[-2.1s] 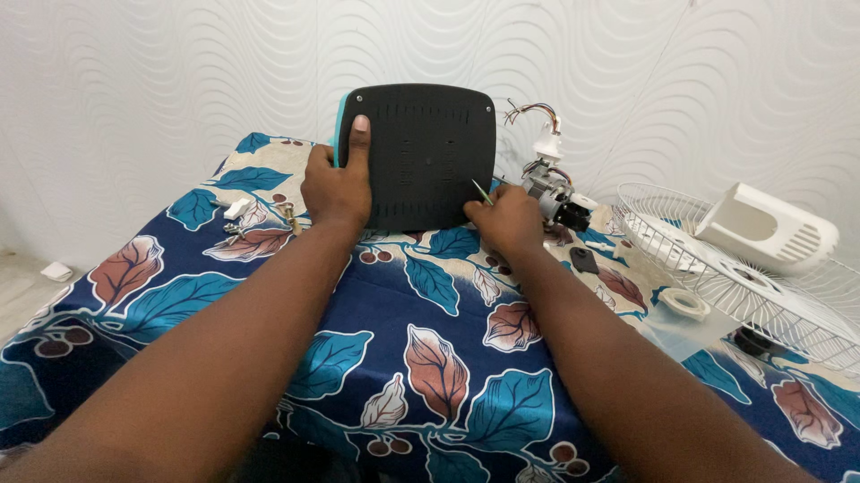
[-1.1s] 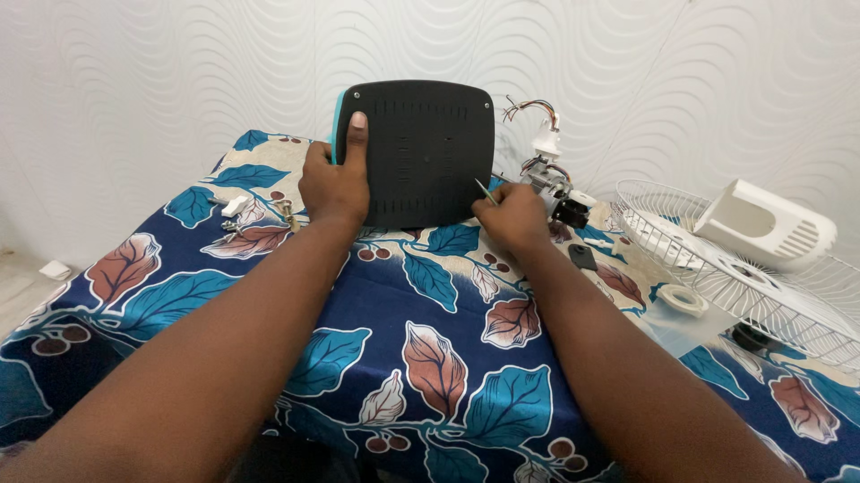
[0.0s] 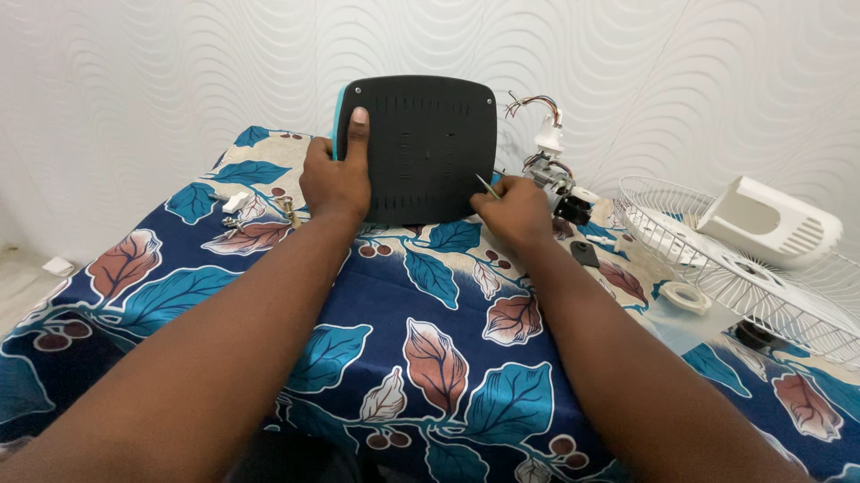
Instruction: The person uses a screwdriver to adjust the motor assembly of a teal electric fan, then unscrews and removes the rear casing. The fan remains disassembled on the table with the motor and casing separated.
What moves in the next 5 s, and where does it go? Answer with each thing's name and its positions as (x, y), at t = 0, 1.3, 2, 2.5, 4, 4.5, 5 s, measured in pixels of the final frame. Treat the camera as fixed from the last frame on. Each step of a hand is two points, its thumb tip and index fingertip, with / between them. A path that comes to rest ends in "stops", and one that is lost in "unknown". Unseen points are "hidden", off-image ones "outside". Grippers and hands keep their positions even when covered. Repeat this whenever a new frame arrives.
small green screwdriver: (490, 189) (512, 170) (510, 167) (504, 166) (488, 173) stops
left hand: (363, 113)/(349, 159) (359, 116)/(315, 121) (450, 178)/(456, 155) (447, 179)/(454, 170) (316, 210)/(311, 205) (252, 237)/(248, 228) (316, 224)/(304, 189)
right hand: (480, 202)/(492, 207) (484, 183)/(488, 178) (468, 172)/(487, 167) (464, 181)/(483, 169) (453, 183)/(457, 185) stops

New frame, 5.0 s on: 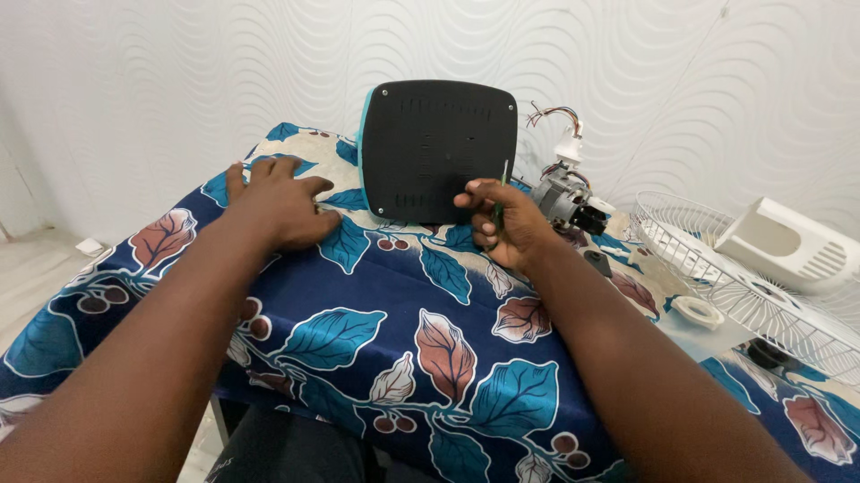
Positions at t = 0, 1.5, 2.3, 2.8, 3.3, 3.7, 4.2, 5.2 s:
teal fan base with black bottom plate: (438, 152) (441, 150) (445, 150) (425, 137) stops
small green screwdriver: (503, 184) (507, 210) (509, 212) (483, 180) (444, 188) (438, 209) stops
small silver screw: (380, 209) (380, 209) (380, 209) (380, 209) (380, 209) (380, 209) (408, 203) (413, 202)
left hand: (336, 218)/(328, 185) (407, 138)/(369, 151) (388, 117)/(392, 136) (387, 118)/(383, 119) (400, 130)/(382, 122) (415, 149)/(375, 127) (417, 148)/(395, 123) (417, 146)/(394, 123)
right hand: (476, 186)/(477, 190) (489, 182)/(489, 188) (507, 194)/(497, 187) (476, 193)/(465, 191) (451, 207)/(447, 202) (444, 216)/(443, 210) (443, 204)/(445, 215) (440, 204)/(441, 213)

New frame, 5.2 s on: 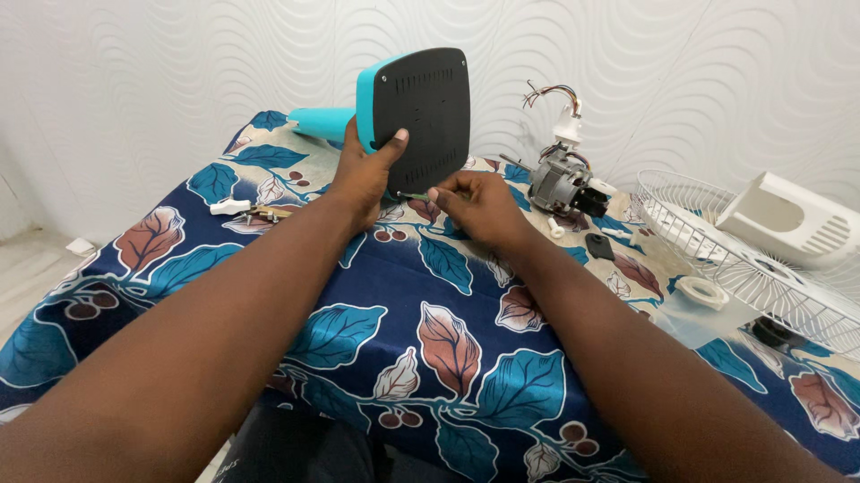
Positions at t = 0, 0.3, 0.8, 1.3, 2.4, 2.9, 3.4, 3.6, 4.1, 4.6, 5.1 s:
small green screwdriver: (423, 197) (428, 196) (422, 197) (420, 199) (433, 197) (430, 194) (432, 200) (436, 201) (433, 203) (433, 203) (442, 200)
small silver screw: (399, 193) (399, 194) (399, 192) (397, 194) (403, 197) (405, 195) (412, 197) (415, 197) (418, 201) stops
left hand: (404, 134)/(379, 111) (403, 133)/(378, 112) (403, 131)/(380, 110) (403, 134)/(378, 110) (404, 131)/(379, 111) (408, 136)/(377, 108) (416, 137)/(385, 108) (418, 137)/(386, 109) (417, 137)/(388, 113) (420, 137)/(388, 113) (422, 132)/(390, 111)
right hand: (430, 194)/(431, 203) (431, 203)/(431, 200) (430, 193)/(436, 208) (425, 208)/(434, 207) (429, 208)/(437, 199) (436, 205)/(439, 196) stops

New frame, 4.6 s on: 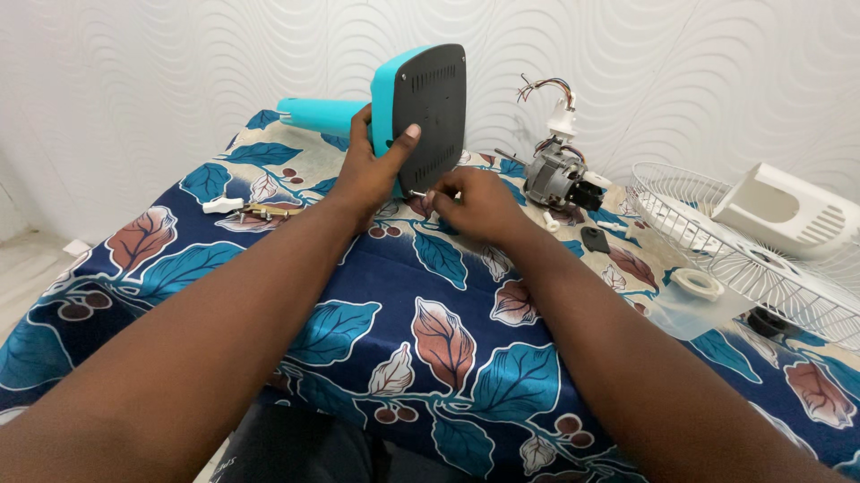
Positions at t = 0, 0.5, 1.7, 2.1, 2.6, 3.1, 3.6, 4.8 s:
small green screwdriver: (429, 196) (438, 193) (439, 179) (440, 179) (448, 179) (455, 173) (466, 166) (467, 170)
small silver screw: (410, 192) (412, 193) hidden hidden (424, 191) (427, 178) (435, 171) hidden
left hand: (414, 129)/(381, 106) (416, 125)/(384, 104) (422, 130)/(389, 107) (421, 129)/(388, 108) (415, 129)/(387, 106) (407, 146)/(362, 103) (415, 152)/(400, 114) (304, 206)/(297, 202)
right hand: (428, 201)/(434, 201) (433, 204)/(441, 188) (426, 193)/(430, 188) (428, 202)/(433, 191) (428, 197)/(432, 192) (430, 187)/(432, 184) (437, 174)/(434, 174) (440, 167)/(435, 174)

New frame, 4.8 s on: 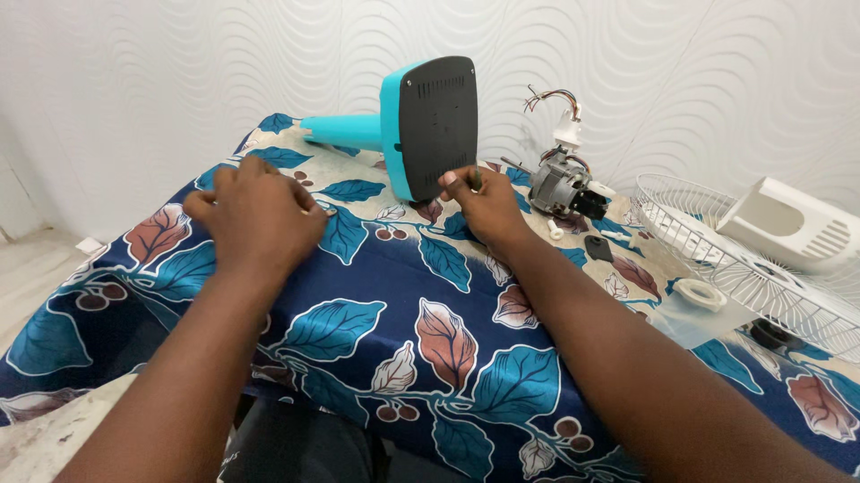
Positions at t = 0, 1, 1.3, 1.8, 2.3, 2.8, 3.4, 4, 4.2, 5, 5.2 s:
small green screwdriver: (473, 180) (478, 181) (474, 177) (474, 166) (467, 168) (478, 167) (510, 163) (492, 165) stops
left hand: (314, 212)/(306, 208) (286, 215)/(262, 207) (285, 209)/(266, 203) (394, 109)/(372, 106) (421, 140)/(394, 118) (385, 114)/(359, 108) (354, 97)/(353, 112) (352, 98)/(335, 107) (366, 106)/(342, 104) (407, 118)/(391, 112) (411, 139)/(386, 120)
right hand: (447, 176)/(442, 183) (446, 181)/(445, 187) (450, 193)/(445, 187) (462, 175)/(449, 167) (455, 185)/(448, 173) (458, 181)/(456, 173) (485, 169)/(511, 156) (477, 171)/(500, 159) (478, 169)/(505, 140) (479, 173)/(522, 145) (476, 171)/(507, 150)

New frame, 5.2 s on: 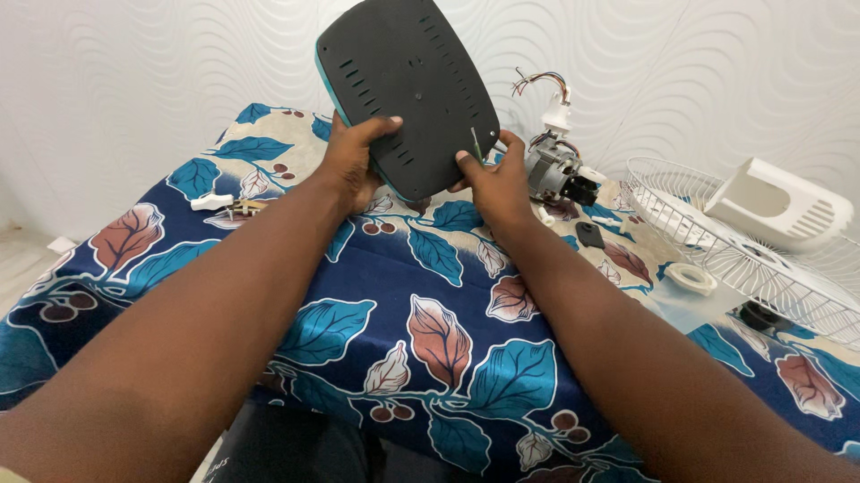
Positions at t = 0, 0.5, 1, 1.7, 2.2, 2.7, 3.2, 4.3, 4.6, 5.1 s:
teal fan base with black bottom plate: (408, 97) (408, 93) (418, 91) (419, 96) (431, 115) (441, 122) (402, 110) (391, 110) stops
small green screwdriver: (477, 149) (490, 151) (490, 161) (467, 162) (455, 165) (455, 167) (447, 165) (420, 182) stops
left hand: (394, 124)/(367, 104) (369, 95)/(395, 100) (363, 92)/(385, 94) (367, 93)/(382, 93) (389, 108)/(388, 102) (408, 140)/(394, 120) (394, 132)/(366, 105) (382, 128)/(361, 105) (384, 129)/(383, 117) (384, 128)/(378, 112)
right hand: (462, 156)/(493, 134) (474, 149)/(484, 143) (468, 159)/(471, 168) (451, 167)/(454, 190) (439, 176)/(444, 191) (440, 181)/(446, 193) (444, 191)/(434, 176) (435, 186)/(430, 190) (435, 188)/(431, 190) (430, 192)/(431, 191)

